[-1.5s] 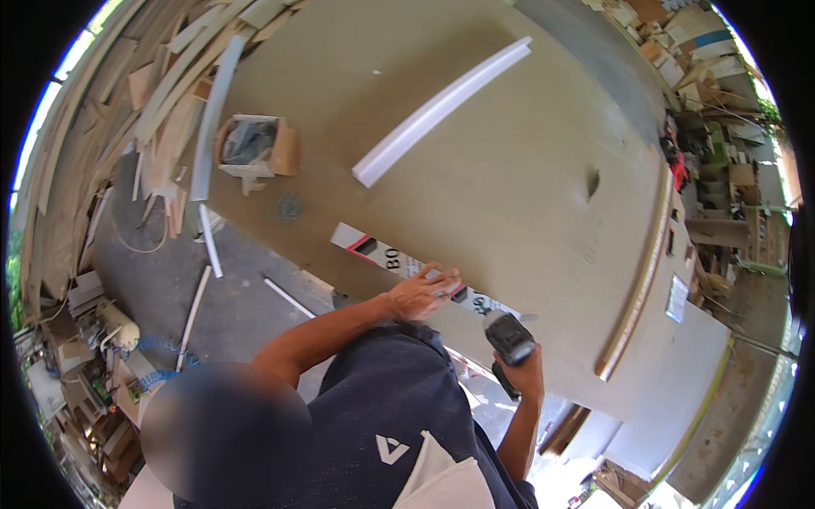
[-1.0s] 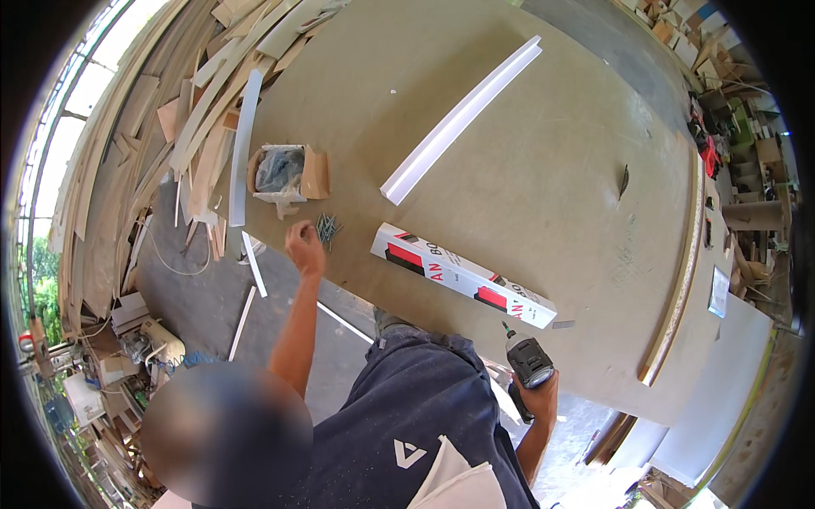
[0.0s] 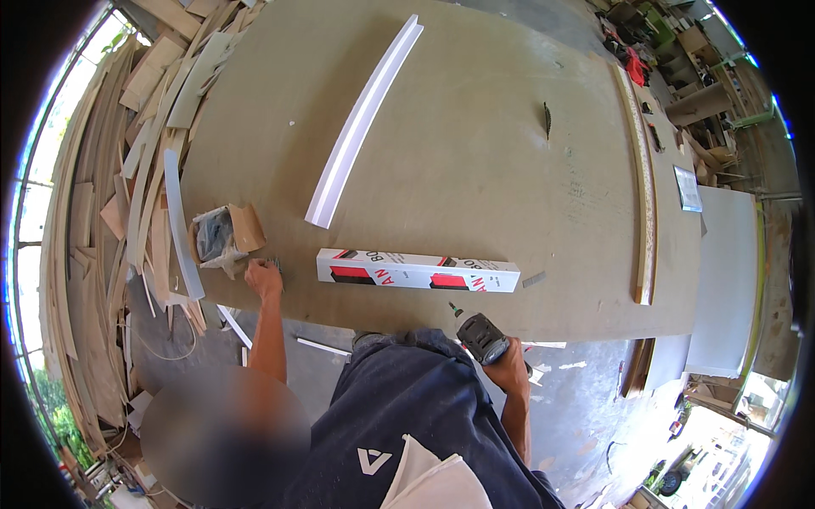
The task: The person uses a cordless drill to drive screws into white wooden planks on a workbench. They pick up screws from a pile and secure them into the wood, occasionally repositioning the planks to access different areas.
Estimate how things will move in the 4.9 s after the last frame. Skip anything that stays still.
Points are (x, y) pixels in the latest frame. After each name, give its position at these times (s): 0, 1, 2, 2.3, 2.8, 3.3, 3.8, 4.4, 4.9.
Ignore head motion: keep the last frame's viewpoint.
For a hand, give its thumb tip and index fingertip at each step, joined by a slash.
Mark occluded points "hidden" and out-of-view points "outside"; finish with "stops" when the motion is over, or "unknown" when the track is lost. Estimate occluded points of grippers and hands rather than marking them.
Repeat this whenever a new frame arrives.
black cordless drill: (483, 337) (443, 346) (452, 343) (467, 340) (494, 332) (450, 293) (429, 280) (424, 278) (416, 272)
white plank with red and black print: (418, 271) (418, 271) (418, 271) (424, 270) (454, 272) (462, 270) (404, 260) (405, 259) (399, 257)
metal screw: hidden (385, 292) (398, 288) (419, 287) (440, 280) hidden hidden hidden hidden
left hand: (267, 263)/(262, 261) (373, 288)/(377, 285) (397, 303)/(408, 284) (346, 281)/(338, 239) (375, 274)/(372, 247) (373, 280)/(385, 255) (392, 280)/(392, 267) stops
right hand: (480, 354)/(485, 334) (440, 358)/(439, 320) (445, 358)/(444, 322) (456, 357)/(459, 328) (483, 347)/(484, 320) (463, 309)/(451, 288) (447, 296)/(436, 282) (442, 293)/(432, 279) (436, 286)/(430, 274)

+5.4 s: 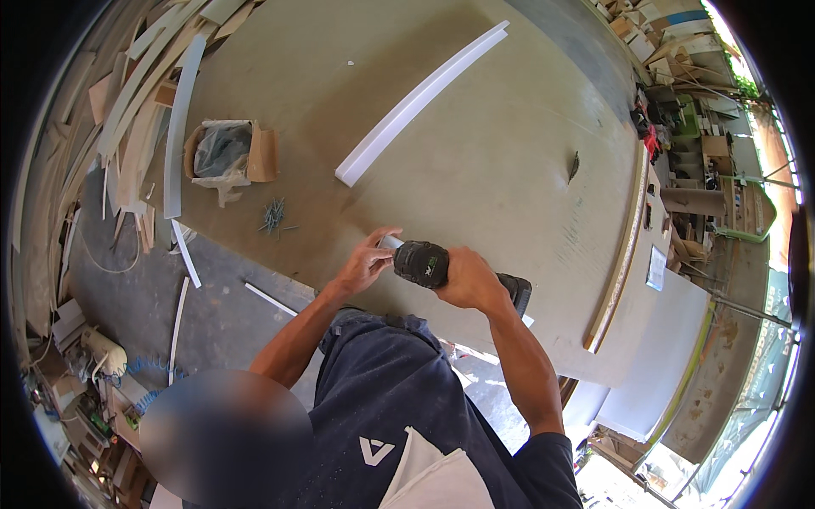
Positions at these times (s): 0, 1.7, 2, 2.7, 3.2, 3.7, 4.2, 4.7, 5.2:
black cordless drill: (424, 265) (430, 259) (428, 258) (431, 259) (434, 260) (434, 263) (434, 260) (455, 282) (485, 321)
white plank with red and black print: (391, 243) (402, 238) (398, 237) (406, 244) (411, 246) (412, 247) (414, 245) (422, 254) (454, 277)
left hand: (394, 258)/(403, 252) (397, 253)/(412, 245) (396, 254)/(411, 240) (392, 257)/(407, 231) (396, 256)/(411, 232) (396, 255)/(411, 232) (397, 256)/(411, 232) (392, 260)/(407, 230) (327, 230)/(326, 210)
right hand: (440, 284)/(440, 273) (442, 280)/(444, 267) (440, 279)/(442, 267) (441, 278)/(443, 269) (445, 277)/(446, 268) (443, 283)/(443, 271) (446, 280)/(445, 268) (454, 302)/(453, 285) (467, 339)/(495, 323)

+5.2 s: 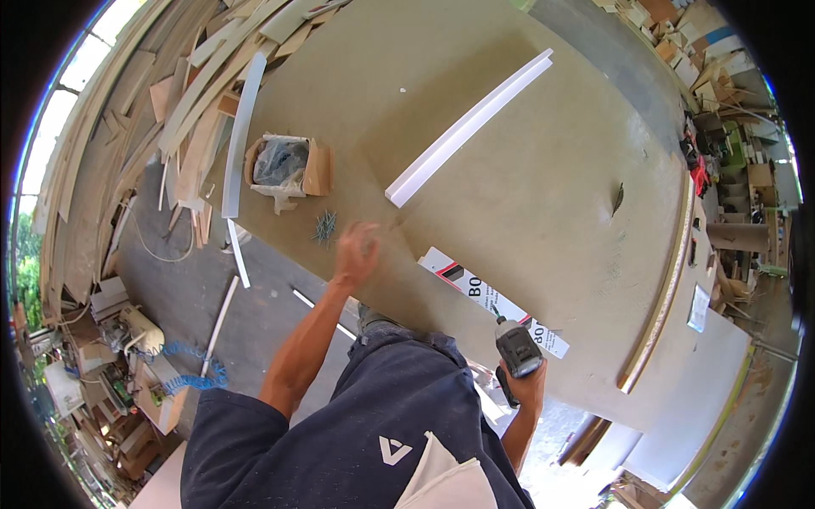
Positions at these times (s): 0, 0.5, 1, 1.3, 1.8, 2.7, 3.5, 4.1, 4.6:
black cordless drill: (518, 349) (504, 370) (505, 383) (509, 387) (511, 389) (515, 353) (517, 330) stops
metal screw: hidden hidden (441, 273) (480, 292) (476, 291) (479, 299) (484, 302) hidden hidden
left hand: (375, 246)/(375, 227) (335, 237)/(337, 230) (445, 274)/(446, 263) (483, 296)/(485, 293) (481, 297)/(480, 292) (481, 305)/(487, 301) (484, 306)/(488, 304) stops
right hand: (499, 364)/(528, 352) (488, 383)/(512, 371) (496, 394)/(506, 376) (499, 397)/(509, 379) (501, 398)/(511, 385) (504, 367)/(522, 355) (512, 349)/(524, 337) (520, 347)/(525, 338) (522, 345)/(526, 332)

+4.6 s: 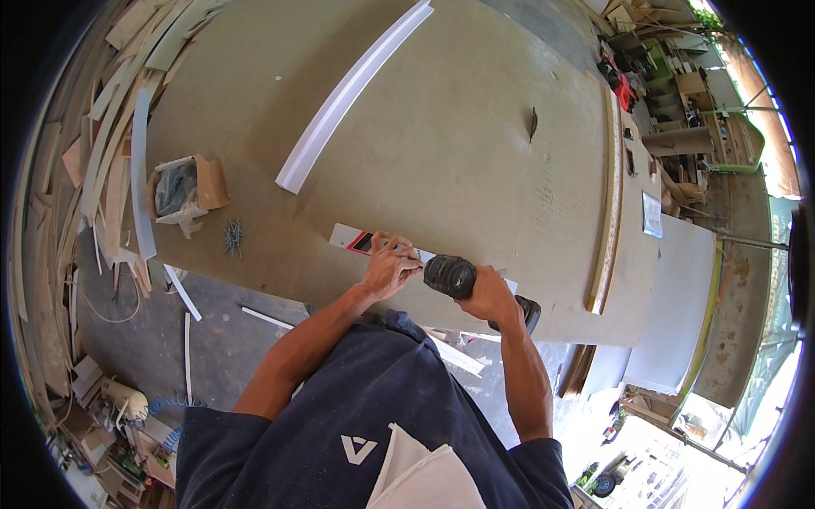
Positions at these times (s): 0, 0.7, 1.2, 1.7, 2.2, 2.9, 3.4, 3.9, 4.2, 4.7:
black cordless drill: (452, 276) (449, 278) (450, 280) (449, 279) (449, 278) (472, 295) (484, 339) (469, 345) stops
white plank with red and black print: (424, 257) (424, 259) (424, 258) (422, 259) (422, 257) (423, 259) (413, 261) (371, 137) (383, 150) (378, 126)
left hand: (416, 272)/(421, 267) (411, 274)/(422, 257) (409, 272)/(420, 248) (410, 272)/(422, 250) (413, 272)/(425, 250) (416, 271)/(420, 248) (394, 264)/(392, 251) (361, 177)/(362, 158) (365, 195)/(365, 172) (355, 171)/(347, 150)
right hand: (461, 296)/(463, 282) (460, 298)/(462, 285) (461, 299)/(460, 283) (458, 297)/(458, 284) (459, 294)/(458, 283) (479, 312)/(480, 296) (468, 351)/(480, 339) (463, 358)/(468, 352) stops

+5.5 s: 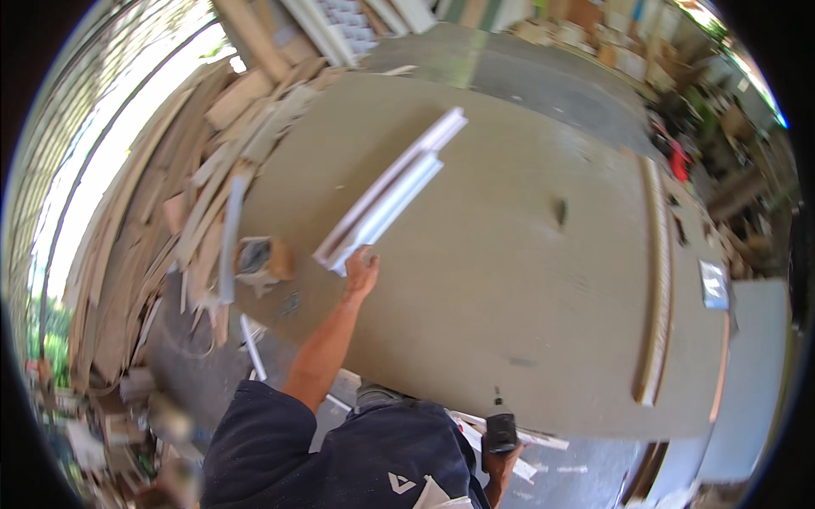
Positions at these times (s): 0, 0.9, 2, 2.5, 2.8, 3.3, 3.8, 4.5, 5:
black cordless drill: (500, 433) (518, 407) (515, 401) (507, 412) (511, 411) (513, 411) (515, 408) (487, 385) (393, 325)
plain white plank: (230, 238) (228, 242) (400, 246) (429, 331) (425, 323) (423, 322) (423, 322) (423, 322) (430, 319)
metal screw: hidden hidden hidden hidden hidden hidden hidden (332, 307) (351, 319)
left hand: (368, 256)/(360, 248) (227, 299)/(221, 306) (316, 313)/(324, 305) (343, 337)/(341, 334) (347, 331)/(342, 318) (284, 314)/(280, 310) (293, 315)/(290, 310) (340, 313)/(339, 308) (345, 318)/(348, 317)
right hand: (485, 433)/(492, 427) (505, 396)/(520, 388) (493, 400)/(504, 392) (486, 404)/(496, 398) (490, 402)/(506, 391) (493, 402)/(507, 392) (494, 402)/(505, 392) (465, 392)/(476, 380) (394, 343)/(399, 327)

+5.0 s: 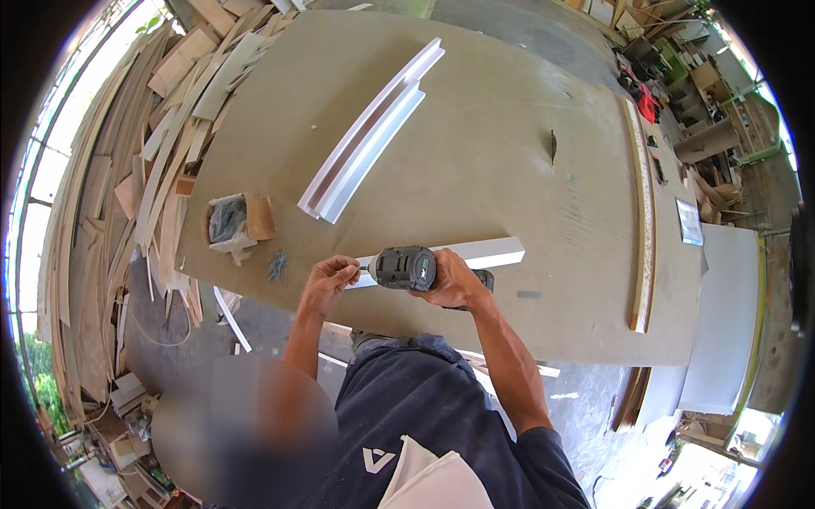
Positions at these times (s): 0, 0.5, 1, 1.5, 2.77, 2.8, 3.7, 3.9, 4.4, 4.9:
black cordless drill: (410, 268) (397, 257) (353, 236) (348, 237) (352, 269) (352, 270) (344, 273) (343, 273) (344, 274) (345, 283)
plain white plank: (441, 258) (468, 254) (420, 266) (416, 268) (483, 259) stops
left hand: (352, 267)/(354, 265) (347, 264)/(350, 264) (349, 268)/(353, 259) (347, 268)/(352, 261) (354, 298)/(355, 281) (354, 297)/(354, 281) (340, 293)/(339, 286) (339, 293)/(339, 285) (338, 292)/(339, 285) (342, 296)/(343, 273)
right hand: (415, 289)/(417, 271) (407, 279)/(407, 262) (380, 257)/(381, 252) (374, 256)/(375, 252) (376, 279)/(374, 270) (376, 279)/(374, 270) (369, 282)/(367, 273) (370, 282)/(367, 273) (370, 284)/(366, 276) (373, 294)/(366, 281)

